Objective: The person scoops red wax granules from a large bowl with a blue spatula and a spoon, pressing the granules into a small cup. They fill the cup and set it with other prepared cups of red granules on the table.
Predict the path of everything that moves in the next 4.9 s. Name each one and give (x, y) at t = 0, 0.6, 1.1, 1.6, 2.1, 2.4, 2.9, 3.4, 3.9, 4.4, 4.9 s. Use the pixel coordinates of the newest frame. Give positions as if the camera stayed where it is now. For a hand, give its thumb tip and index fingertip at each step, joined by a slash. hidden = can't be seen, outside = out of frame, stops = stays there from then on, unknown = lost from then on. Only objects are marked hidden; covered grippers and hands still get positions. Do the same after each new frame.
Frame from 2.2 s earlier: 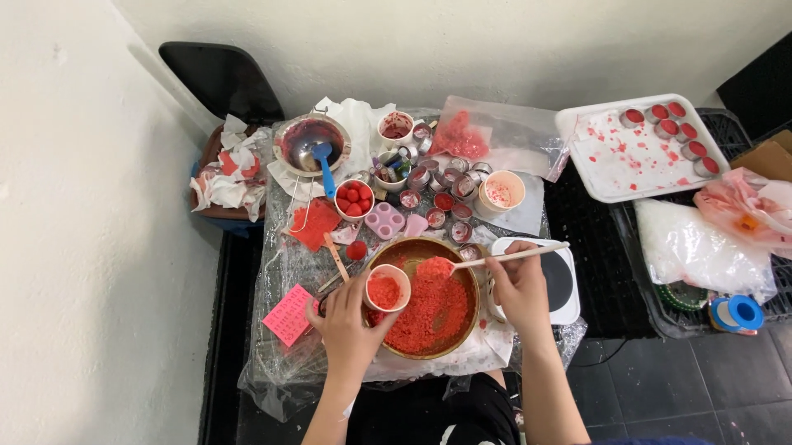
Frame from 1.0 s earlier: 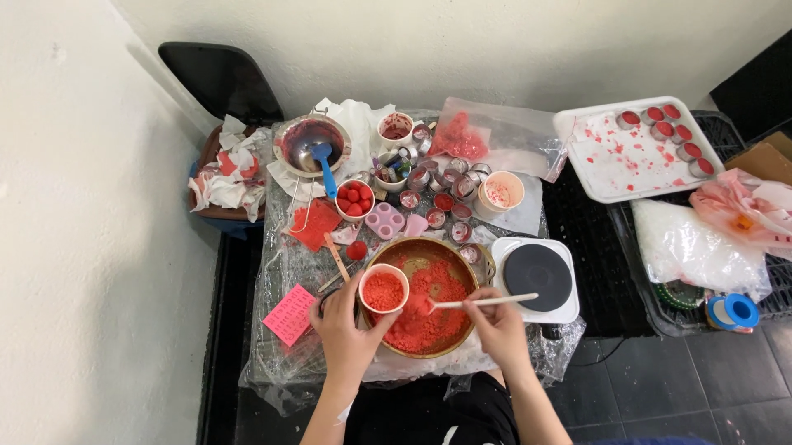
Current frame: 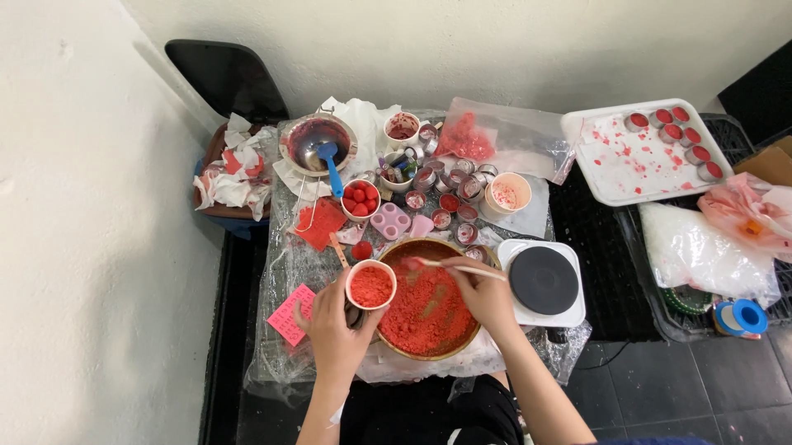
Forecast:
white paper cup of red granules: (370, 287) (371, 286) (400, 290) (389, 287) (380, 282) (369, 280) (410, 292) (372, 280) (356, 278) (407, 294) (401, 289)
long white plastic spoon: (455, 267) (448, 274) (487, 275) (488, 284) (456, 321) (473, 300) (478, 302) (493, 316) (457, 313) (509, 292) (489, 291)
left hand: (389, 310)/(348, 272) (389, 307)/(349, 271) (412, 313)/(375, 270) (403, 309)/(366, 271) (396, 302)/(356, 266) (386, 300)/(344, 267) (418, 318)/(387, 272) (388, 301)/(350, 266) (375, 299)/(333, 264) (416, 321)/(385, 273) (413, 317)/(381, 270)
right hand: (451, 269)/(446, 261) (445, 282)/(442, 280) (481, 282)/(475, 277) (483, 288)/(480, 279) (450, 325)/(446, 322) (469, 303)/(462, 299) (474, 301)/(468, 293) (490, 318)/(484, 314) (448, 319)/(443, 315) (501, 299)/(495, 290) (484, 292)/(477, 282)

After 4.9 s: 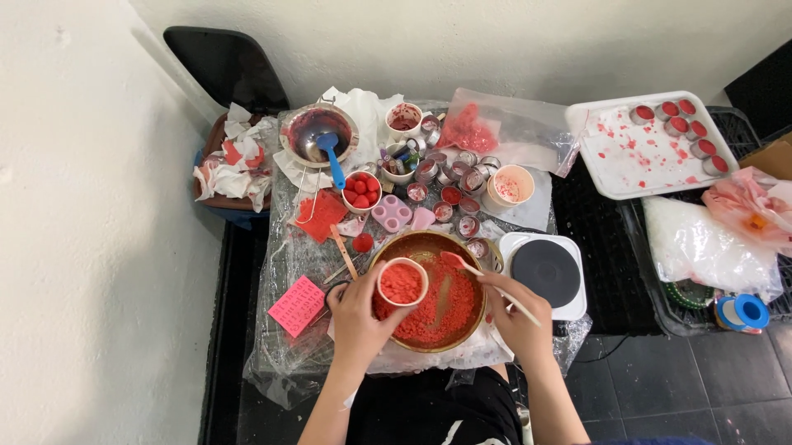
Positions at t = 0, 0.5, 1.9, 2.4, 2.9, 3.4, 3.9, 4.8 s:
white paper cup of red granules: (402, 283) (376, 273) (390, 276) (386, 274) (391, 277) (388, 274) (409, 282) (373, 272)
long white plastic spoon: (491, 287) (449, 298) (484, 291) (496, 327) (458, 320) (497, 295) (487, 297) (463, 298)
left hand: (414, 312)/(382, 265) (393, 294)/(356, 258) (404, 299)/(370, 260) (402, 296)/(366, 258) (406, 297)/(370, 259) (400, 300)/(364, 259) (417, 308)/(387, 263) (386, 295)/(352, 255)
right hand: (486, 287)/(479, 277) (441, 304)/(435, 300) (487, 294)/(478, 287) (494, 326)/(488, 324) (448, 321)/(438, 316) (497, 297)/(484, 290) (480, 301)/(472, 293) (459, 303)/(448, 300)

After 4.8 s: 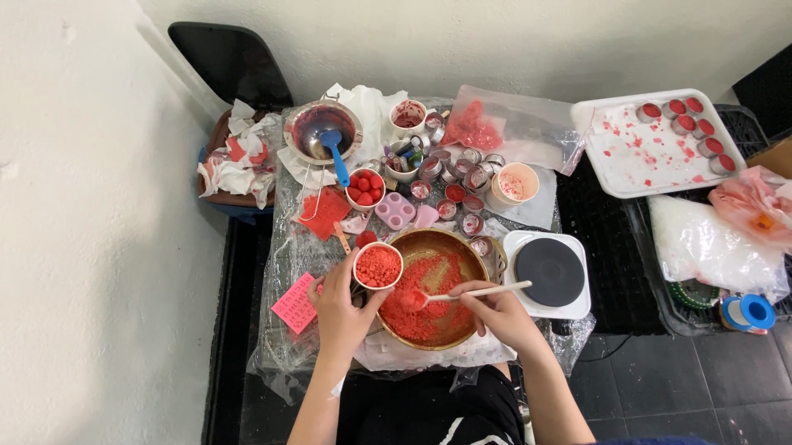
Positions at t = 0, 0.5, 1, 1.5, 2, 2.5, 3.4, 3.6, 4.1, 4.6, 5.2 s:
white paper cup of red granules: (377, 268) (413, 277) (399, 273) (388, 268) (391, 269) (396, 274) (393, 272) stops
long white plastic spoon: (468, 294) (484, 296) (477, 276) (486, 282) (469, 331) (511, 289) (469, 279) (446, 320) (486, 319) (503, 314) (454, 309)
left hand: (390, 291)/(356, 251) (421, 302)/(391, 255) (409, 297)/(379, 254) (401, 289)/(369, 252) (403, 290)/(371, 253) (407, 297)/(375, 256) (405, 295)/(375, 252) (401, 293)/(371, 253) stops
right hand: (463, 299)/(452, 296) (478, 301)/(467, 290) (473, 278)/(463, 271) (478, 287)/(466, 284) (457, 334)/(446, 332) (507, 293)/(495, 283) (466, 279)/(453, 269) (452, 318)/(433, 312) (483, 319)/(470, 314) (500, 321)/(492, 319) (447, 311)/(438, 312)

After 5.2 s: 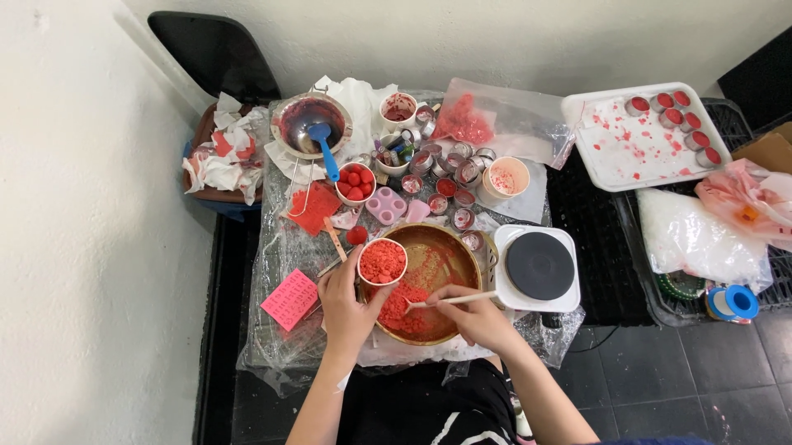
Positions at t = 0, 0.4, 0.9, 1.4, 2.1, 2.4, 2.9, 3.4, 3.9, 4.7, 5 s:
white paper cup of red granules: (382, 265) (376, 260) (409, 270) (382, 262) (376, 262) (395, 266) (403, 267) (390, 263) (385, 262) stops
long white plastic spoon: (448, 300) (482, 283) (470, 305) (452, 278) (471, 291) (490, 279) (489, 278) (445, 309) (450, 309) (467, 328) (444, 326)
left hand: (395, 284)/(361, 247) (392, 281)/(356, 245) (415, 296)/(386, 250) (393, 285)/(360, 244) (389, 284)/(354, 244) (403, 291)/(372, 246) (411, 291)/(380, 245) (399, 285)/(359, 244) (394, 284)/(358, 248) (390, 282)/(355, 259) (389, 281)/(355, 258)
right hand: (441, 303)/(432, 304) (480, 284)/(468, 282) (467, 304)/(459, 299) (450, 281)/(439, 277) (467, 296)/(457, 296) (486, 286)/(476, 278) (485, 285)/(477, 277) (444, 304)/(431, 301) (448, 316)/(436, 308) (456, 331)/(446, 324) (432, 328)/(421, 319)

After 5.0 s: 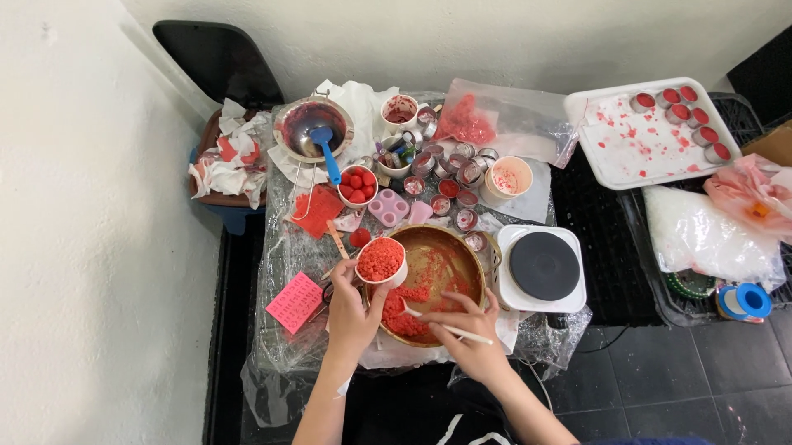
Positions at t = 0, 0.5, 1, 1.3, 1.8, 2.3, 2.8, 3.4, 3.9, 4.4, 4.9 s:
white paper cup of red granules: (381, 262) (384, 262) (408, 270) (410, 273) (416, 278) (418, 281) (407, 282) (415, 287) (428, 281) (420, 282) (404, 282)
long white plastic spoon: (445, 326) (495, 304) (468, 308) (480, 300) (486, 302) (460, 287) (440, 296) (450, 289) (457, 290) (454, 289) (462, 286)
left hand: (389, 282)/(355, 261) (392, 283)/(357, 259) (410, 295)/(377, 264) (412, 296)/(380, 265) (415, 303)/(383, 254) (419, 309)/(380, 254) (423, 306)/(370, 249) (432, 311)/(385, 246) (430, 328)/(388, 247) (440, 311)/(403, 257) (424, 298)/(395, 259)
right hand: (433, 329)/(422, 320) (491, 308)/(481, 299) (464, 309)/(452, 302) (474, 305)/(466, 295) (483, 310)/(471, 302) (457, 294)/(451, 281) (437, 301)/(435, 286) (435, 304)/(434, 263) (427, 310)/(430, 261) (434, 311)/(431, 264) (443, 297)/(442, 267)

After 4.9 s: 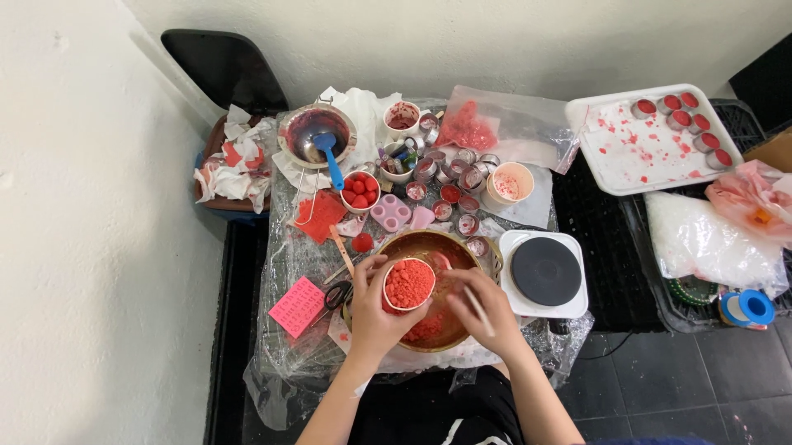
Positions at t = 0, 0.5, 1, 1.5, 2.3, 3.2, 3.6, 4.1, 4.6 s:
white paper cup of red granules: (408, 286) (415, 284) (417, 282) (415, 284) (416, 284) (424, 277) (428, 273) (425, 285) (436, 280)
long white plastic spoon: (465, 292) (494, 310) (482, 314) (453, 303) (446, 308) stops
left hand: (428, 303)/(399, 263) (438, 297)/(400, 264) (440, 296)/(403, 259) (432, 301)/(405, 257) (430, 316)/(410, 258) (436, 316)/(405, 237) (436, 330)/(399, 246) (426, 329)/(381, 247) (427, 338)/(393, 250)
right hand: (447, 302)/(446, 272) (510, 322)/(488, 319) (495, 323)/(476, 325) (450, 311)/(444, 292) (424, 309)/(423, 252) (421, 303)/(429, 249) (426, 292)/(439, 246) (426, 307)/(435, 260) (430, 306)/(444, 251)

